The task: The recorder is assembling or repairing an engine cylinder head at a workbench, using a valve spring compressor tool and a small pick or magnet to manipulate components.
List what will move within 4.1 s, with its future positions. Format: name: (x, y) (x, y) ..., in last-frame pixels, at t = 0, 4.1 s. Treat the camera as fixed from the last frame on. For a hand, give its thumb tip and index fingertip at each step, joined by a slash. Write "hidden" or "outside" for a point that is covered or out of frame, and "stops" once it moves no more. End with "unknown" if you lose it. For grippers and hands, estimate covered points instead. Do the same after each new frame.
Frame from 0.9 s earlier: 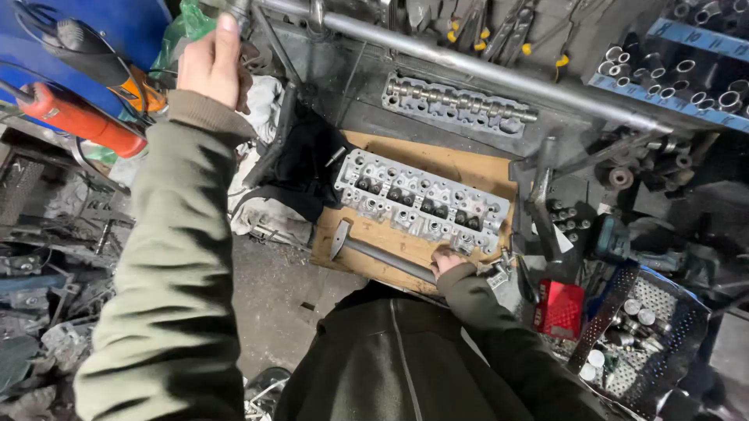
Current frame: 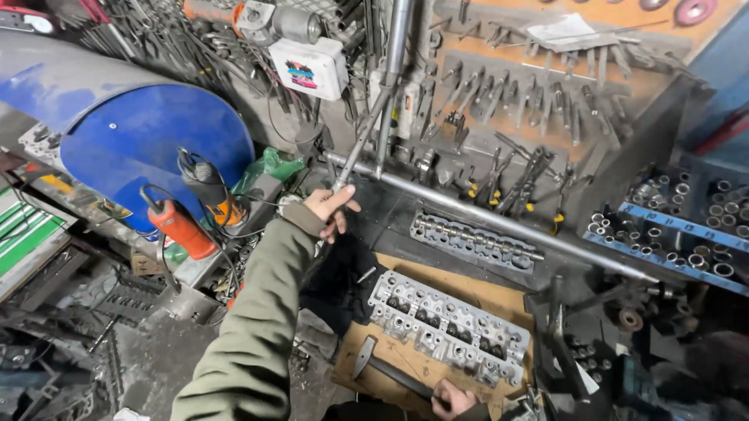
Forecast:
long steel valve spring compressor lever: (397, 41) (400, 399)
left hand: (348, 187)/(353, 210) outside
right hand: (434, 402)/(439, 393) (435, 311)/(426, 315)

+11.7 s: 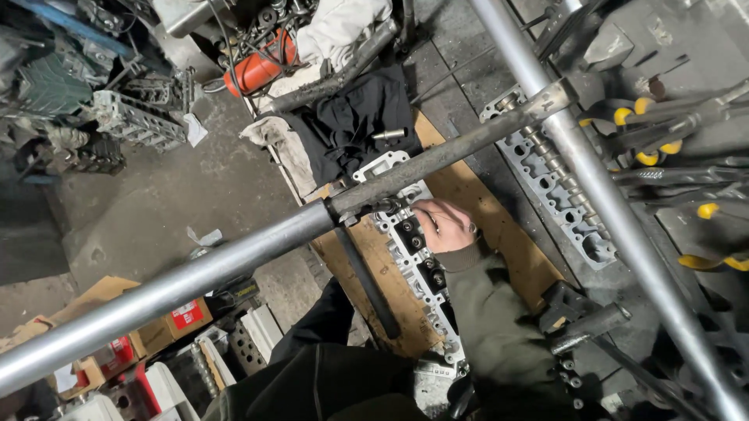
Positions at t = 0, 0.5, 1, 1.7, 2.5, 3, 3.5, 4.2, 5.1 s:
long steel valve spring compressor lever: hidden hidden (266, 231) (245, 207) (192, 210) (220, 255) (320, 289) (399, 314) (400, 317)
thin wire pick with loop end: (449, 216) (443, 224) (441, 213) (448, 185) hidden hidden hidden hidden (450, 249)
right hand: (419, 210)/(417, 205) (418, 211)/(414, 206) (419, 208)/(416, 202) (430, 184)/(425, 182) (456, 196)/(457, 190) (453, 235)/(457, 225) (444, 255)/(454, 250) (443, 232)/(458, 225) (462, 239)/(476, 234)

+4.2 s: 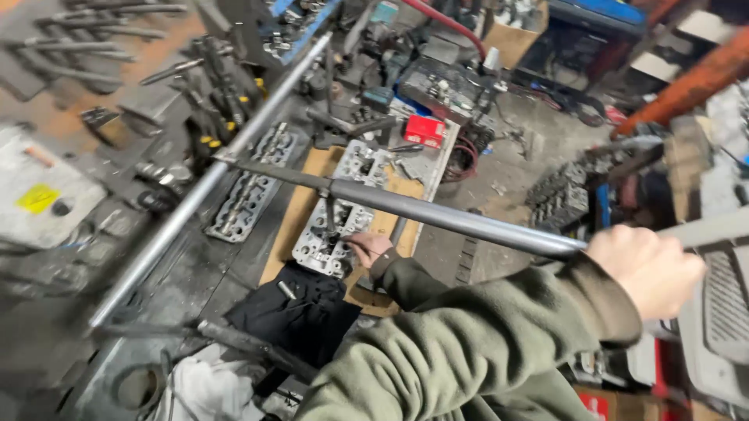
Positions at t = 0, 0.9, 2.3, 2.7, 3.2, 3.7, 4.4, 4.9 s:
long steel valve spring compressor lever: (398, 205) (399, 204) (400, 200) (394, 203) (406, 210) (383, 185) (419, 257) (521, 257)
left hand: (678, 278)/(667, 283) (702, 292)/(686, 303) (721, 323)/(686, 317) (715, 318)/(684, 317) (733, 333)/(704, 310) (712, 271)/(678, 284) (655, 366)/(651, 356) (657, 311)/(626, 296)
right hand: (352, 243)/(343, 238) (350, 230)/(342, 224) (351, 224)/(343, 217) (348, 227)/(340, 220) (349, 231)/(340, 223) (392, 227)/(384, 223) (354, 209)/(346, 210) (314, 250)/(309, 256)

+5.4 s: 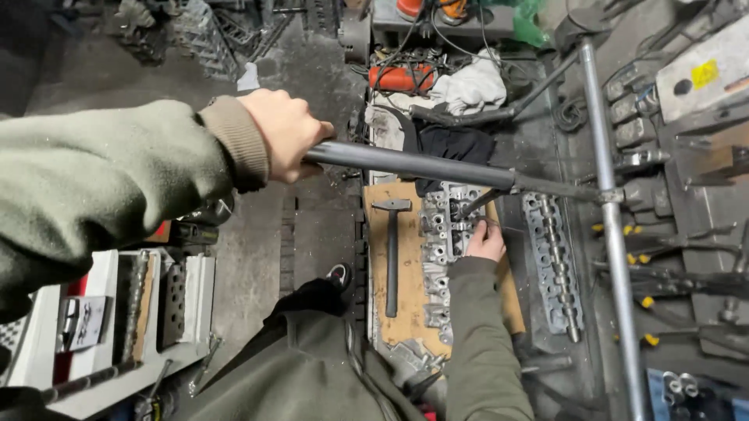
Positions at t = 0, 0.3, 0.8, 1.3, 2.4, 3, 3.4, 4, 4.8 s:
long steel valve spring compressor lever: (451, 171) (455, 173) (446, 180) (441, 184) (426, 206) (409, 223) (422, 215) (409, 203) (424, 195)
thin wire pick with loop end: (503, 227) (512, 234) (499, 239) (506, 239) (511, 253) (510, 260) (509, 257) (507, 250) (505, 247)
left hand: (303, 168)/(314, 140) (309, 175)/(303, 153) (305, 180)/(286, 165) (302, 188)/(299, 162) (281, 203)/(286, 178) (257, 230)/(258, 211) (276, 216)/(283, 198) (266, 203)/(267, 186) (283, 188)/(295, 164)
right hand: (484, 223)/(485, 220) (491, 226)/(486, 223) (484, 230)/(482, 227) (489, 229)/(488, 225) (493, 236)/(492, 231) (487, 241)/(489, 237) (491, 239)/(492, 236) (495, 236)/(492, 231) (492, 235)/(491, 229)

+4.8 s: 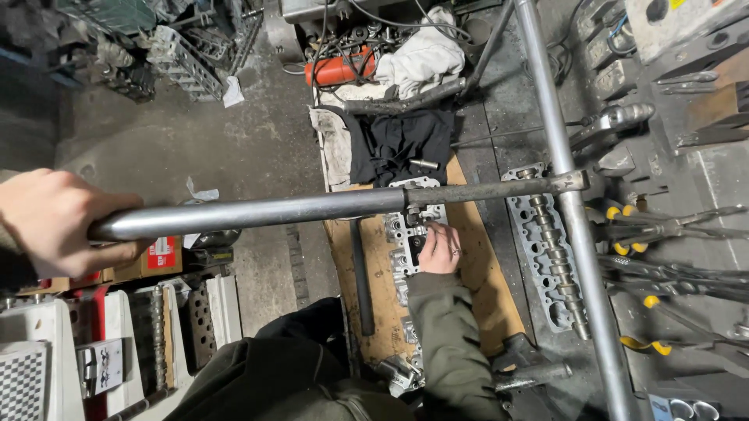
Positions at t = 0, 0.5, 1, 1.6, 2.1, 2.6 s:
long steel valve spring compressor lever: (328, 207) (318, 206) (314, 195) (316, 196) (316, 206) (309, 212)
left hand: (128, 253)/(148, 218) (119, 248)/(135, 223) (130, 244)/(134, 209) (133, 243)/(134, 211) (128, 246)/(135, 224) (118, 255)/(123, 231)

